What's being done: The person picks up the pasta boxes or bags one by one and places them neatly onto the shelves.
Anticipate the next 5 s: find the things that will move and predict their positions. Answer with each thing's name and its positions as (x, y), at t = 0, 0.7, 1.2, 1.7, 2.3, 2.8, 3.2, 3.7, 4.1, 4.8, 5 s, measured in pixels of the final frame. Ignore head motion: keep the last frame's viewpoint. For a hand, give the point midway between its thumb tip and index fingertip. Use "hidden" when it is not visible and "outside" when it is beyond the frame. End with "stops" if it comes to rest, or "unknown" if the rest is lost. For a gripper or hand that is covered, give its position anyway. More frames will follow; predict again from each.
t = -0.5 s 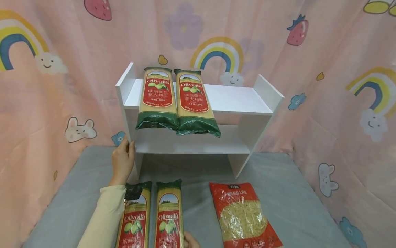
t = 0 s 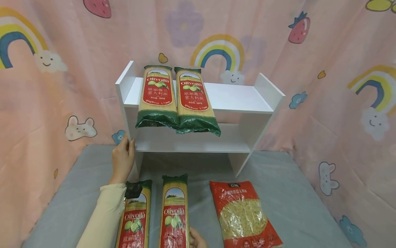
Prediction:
green and yellow Olivoila spaghetti pack: hidden (190, 216) (209, 209) (236, 202) (249, 191) (249, 179) (248, 164) (245, 140) (241, 120) (238, 110) (237, 110)

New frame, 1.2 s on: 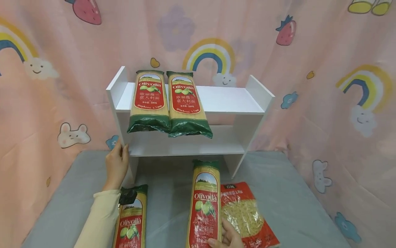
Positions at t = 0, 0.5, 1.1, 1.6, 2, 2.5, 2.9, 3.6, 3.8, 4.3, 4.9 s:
green and yellow Olivoila spaghetti pack: (205, 211) (231, 202) (243, 191) (243, 179) (242, 164) (238, 140) (234, 122) (231, 111) (229, 111) (230, 111) (228, 104)
right hand: (217, 223) (246, 214) (261, 204) (260, 190) (257, 172) (253, 145) (247, 125) (243, 116) (243, 117) (253, 134) (251, 121)

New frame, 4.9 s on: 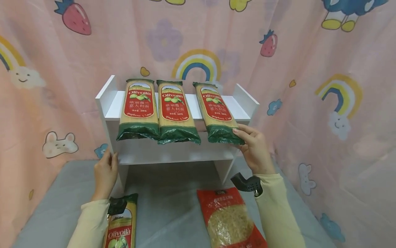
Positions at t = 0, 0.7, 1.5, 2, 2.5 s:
right hand: (238, 126) (238, 143) (179, 211) (151, 235) outside

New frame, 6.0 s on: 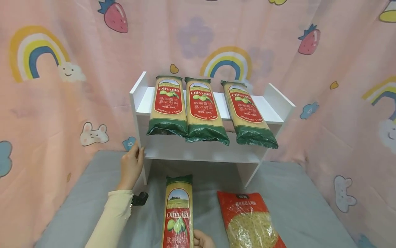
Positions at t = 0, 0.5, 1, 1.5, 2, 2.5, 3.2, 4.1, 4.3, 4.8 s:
green and yellow Olivoila spaghetti pack: hidden (194, 214) (201, 193) (193, 179) (184, 168) (178, 163) (177, 163) (170, 151) stops

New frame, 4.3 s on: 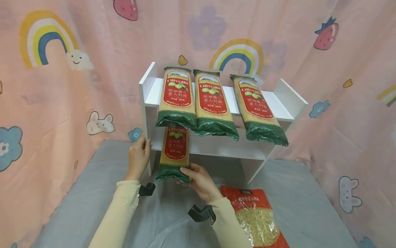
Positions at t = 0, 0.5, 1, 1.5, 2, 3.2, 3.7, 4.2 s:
right hand: (186, 168) (197, 177) (221, 186) (249, 194) (272, 205) (281, 216) (275, 217) (271, 218)

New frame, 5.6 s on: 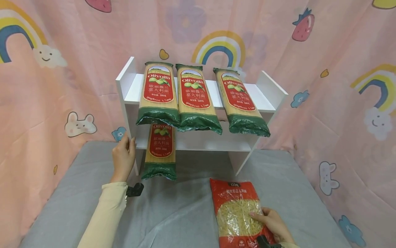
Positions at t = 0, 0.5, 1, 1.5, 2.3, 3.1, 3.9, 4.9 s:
red bag of fusilli pasta: (239, 216) (238, 215) (239, 216) (240, 216) (239, 216) (233, 213) (228, 197) (221, 165)
right hand: (254, 211) (256, 212) (257, 210) (259, 212) (256, 209) (250, 201) (246, 183) (240, 150)

